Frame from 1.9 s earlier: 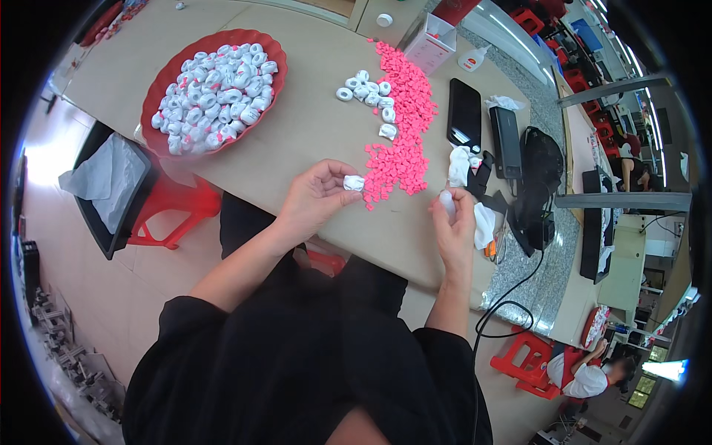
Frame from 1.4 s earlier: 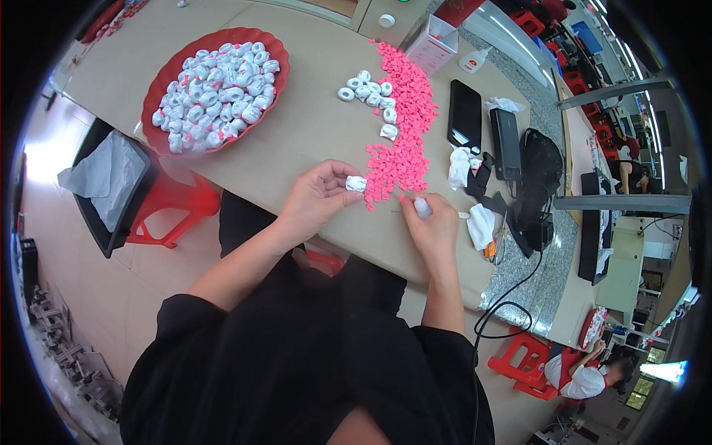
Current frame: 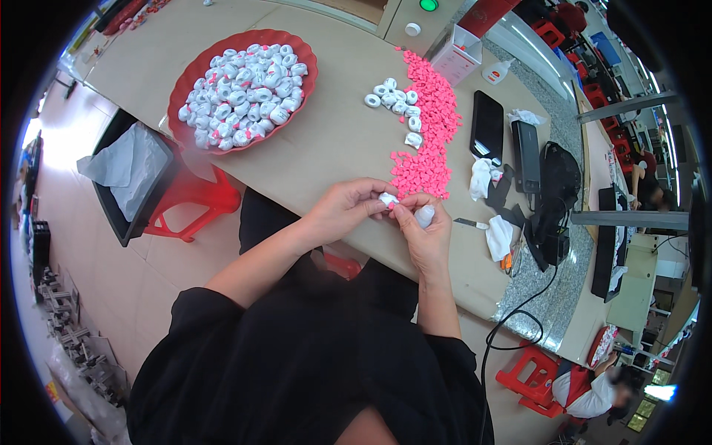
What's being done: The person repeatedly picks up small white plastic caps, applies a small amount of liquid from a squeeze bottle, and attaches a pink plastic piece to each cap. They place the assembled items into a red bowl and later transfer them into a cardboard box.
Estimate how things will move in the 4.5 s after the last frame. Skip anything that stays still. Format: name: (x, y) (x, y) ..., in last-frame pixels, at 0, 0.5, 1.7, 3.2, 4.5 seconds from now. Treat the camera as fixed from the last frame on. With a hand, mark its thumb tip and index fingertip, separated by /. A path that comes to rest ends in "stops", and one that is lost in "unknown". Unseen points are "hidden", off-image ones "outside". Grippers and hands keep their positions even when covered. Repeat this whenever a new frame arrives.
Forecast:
small translucent squeeze bottle: (424, 216) (421, 216) (417, 215) (434, 205) (431, 217)
small white plastic cap: (373, 100) (373, 100) (373, 100) (373, 117) (382, 187)
left hand: (383, 204)/(395, 193) (383, 205)/(395, 195) (389, 198)/(397, 192) (371, 122)/(366, 107) (382, 197)/(386, 178)
right hand: (398, 207)/(402, 201) (396, 206)/(401, 199) (397, 203)/(397, 198) (432, 205)/(439, 190) (422, 214)/(436, 207)

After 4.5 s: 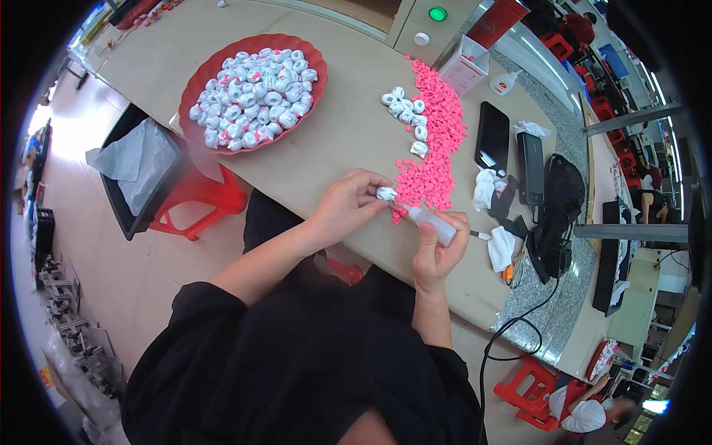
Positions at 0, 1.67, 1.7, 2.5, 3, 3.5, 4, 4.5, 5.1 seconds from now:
small translucent squeeze bottle: (433, 225) (431, 225) (431, 225) (470, 218) (462, 221) (444, 222) (426, 219) (422, 217) (408, 226)
tiny pink plastic piece: hidden hidden hidden hidden hidden (429, 202) (395, 208) (391, 208) (389, 202)
left hand: (385, 204)/(390, 185) (384, 204)/(387, 185) (384, 204)/(387, 185) (383, 201)/(386, 183) (382, 200)/(385, 181) (384, 203)/(388, 183) (385, 203)/(399, 192) (382, 208)/(396, 199) (386, 202)/(397, 193)
right hand: (424, 222)/(438, 215) (419, 222)/(436, 216) (419, 222)/(435, 216) (465, 216)/(477, 205) (447, 220)/(458, 211) (430, 209)/(435, 205) (397, 209)/(401, 202) (395, 209)/(400, 206) (391, 212)/(397, 204)

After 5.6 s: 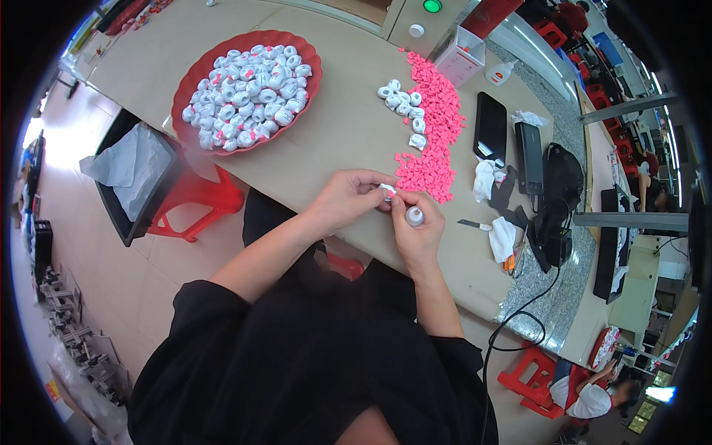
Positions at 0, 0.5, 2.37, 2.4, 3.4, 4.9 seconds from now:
small translucent squeeze bottle: (415, 216) (430, 212) (437, 220) (436, 220) (435, 220) (448, 216)
small white plastic cap: (387, 190) (358, 153) hidden hidden hidden hidden
small white plastic cap: (417, 141) (417, 141) (387, 191) (387, 191) (388, 191) (380, 180)
tiny pink plastic piece: (392, 194) (367, 159) hidden hidden hidden hidden
left hand: (386, 194)/(397, 185) (356, 159)/(362, 147) (390, 200)/(387, 185) (390, 200)/(387, 185) (390, 203)/(386, 186) (384, 191)/(379, 174)
right hand: (395, 200)/(398, 195) (405, 201)/(416, 188) (427, 221)/(441, 212) (427, 221)/(441, 212) (423, 219)/(441, 211) (430, 211)/(441, 199)

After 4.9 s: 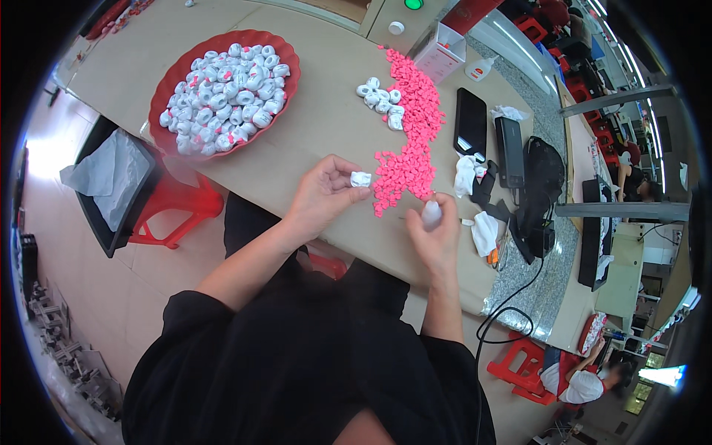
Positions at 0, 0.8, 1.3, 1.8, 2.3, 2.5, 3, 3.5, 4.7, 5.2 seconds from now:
small translucent squeeze bottle: (431, 212) (425, 231) (411, 224) (422, 227) (419, 224) (417, 225) (408, 227) (400, 231) (422, 210) (441, 209)
small white plastic cap: (360, 179) (354, 173) (358, 178) (383, 203) (383, 209) (382, 211) (380, 203) (379, 202) hidden hidden
small white plastic cap: (395, 122) (395, 122) (395, 122) (395, 122) (395, 122) (395, 122) (395, 122) (395, 122) (400, 111) (373, 182)
tiny pink plastic piece: hidden (404, 213) (393, 211) (392, 212) (387, 216) (386, 216) (384, 207) (384, 207) hidden hidden
left hand: (365, 190)/(360, 172) (359, 183)/(353, 165) (363, 188)/(360, 167) (381, 211)/(392, 195) (381, 215)/(393, 203) (381, 217)/(392, 206) (380, 207)/(391, 195) (380, 206)/(391, 195) (392, 134)/(402, 123) (374, 191)/(379, 174)
right hand: (412, 208)/(423, 196) (407, 222)/(412, 216) (399, 216)/(402, 211) (396, 216)/(399, 211) (392, 217)/(396, 212) (390, 216)/(394, 212) (387, 213)/(388, 206) (387, 214)/(390, 207) (426, 212)/(430, 195) (443, 208)/(445, 197)

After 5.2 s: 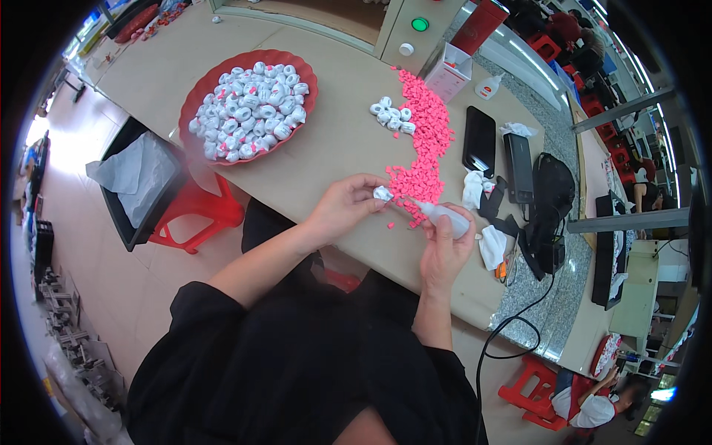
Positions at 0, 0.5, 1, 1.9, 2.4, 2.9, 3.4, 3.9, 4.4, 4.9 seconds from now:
small translucent squeeze bottle: (446, 219) (424, 228) (423, 228) (422, 226) (422, 227) (419, 230) (450, 231) (409, 241) (432, 243) (426, 243)
small white plastic cap: (383, 194) (380, 198) (379, 197) (381, 199) (380, 198) (380, 199) (372, 188) (367, 180) (393, 217) (392, 228)
left hand: (383, 202)/(389, 187) (381, 207)/(384, 193) (380, 207)/(384, 192) (381, 208)/(384, 194) (381, 207)/(383, 192) (381, 208)/(384, 192) (373, 198)/(374, 182) (368, 187)/(371, 174) (390, 226)/(402, 209) (387, 235)/(403, 224)
right hand: (447, 218)/(450, 208) (415, 229)/(430, 220) (416, 229)/(428, 220) (413, 226)/(428, 219) (412, 227)/(429, 218) (410, 229)/(427, 221) (436, 233)/(450, 218) (398, 235)/(403, 228) stops

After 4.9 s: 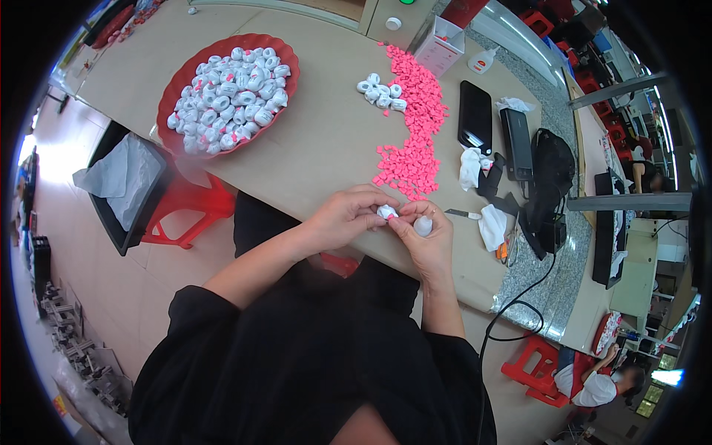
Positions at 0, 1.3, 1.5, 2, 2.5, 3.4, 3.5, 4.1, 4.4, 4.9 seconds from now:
small translucent squeeze bottle: (423, 226) (411, 225) (403, 231) (417, 217) (412, 221) (417, 206) (415, 205) (450, 204) (445, 203) (429, 211)
small white plastic cap: (386, 211) (382, 201) (382, 200) (384, 195) (381, 196) hidden hidden hidden hidden hidden
small white plastic cap: hidden hidden hidden hidden hidden hidden hidden (375, 154) (381, 178) (380, 180)
tiny pink plastic piece: (392, 218) (386, 206) (387, 206) (389, 198) (388, 199) hidden hidden hidden hidden hidden
left hand: (381, 219)/(397, 206) (380, 204)/(390, 195) (381, 203)/(392, 195) (385, 198)/(392, 189) (386, 201)/(393, 189) (282, 100)/(280, 81) (300, 101)/(301, 81) (378, 162)/(381, 145) (381, 188)/(385, 171) (378, 189)/(385, 172)
right hand: (393, 219)/(401, 212) (389, 211)/(392, 203) (387, 215)/(394, 208) (394, 202)/(394, 198) (391, 205)/(392, 198) (419, 203)/(425, 196) (416, 203)/(422, 196) (449, 205)/(458, 194) (439, 202)/(450, 193) (419, 211)/(433, 203)

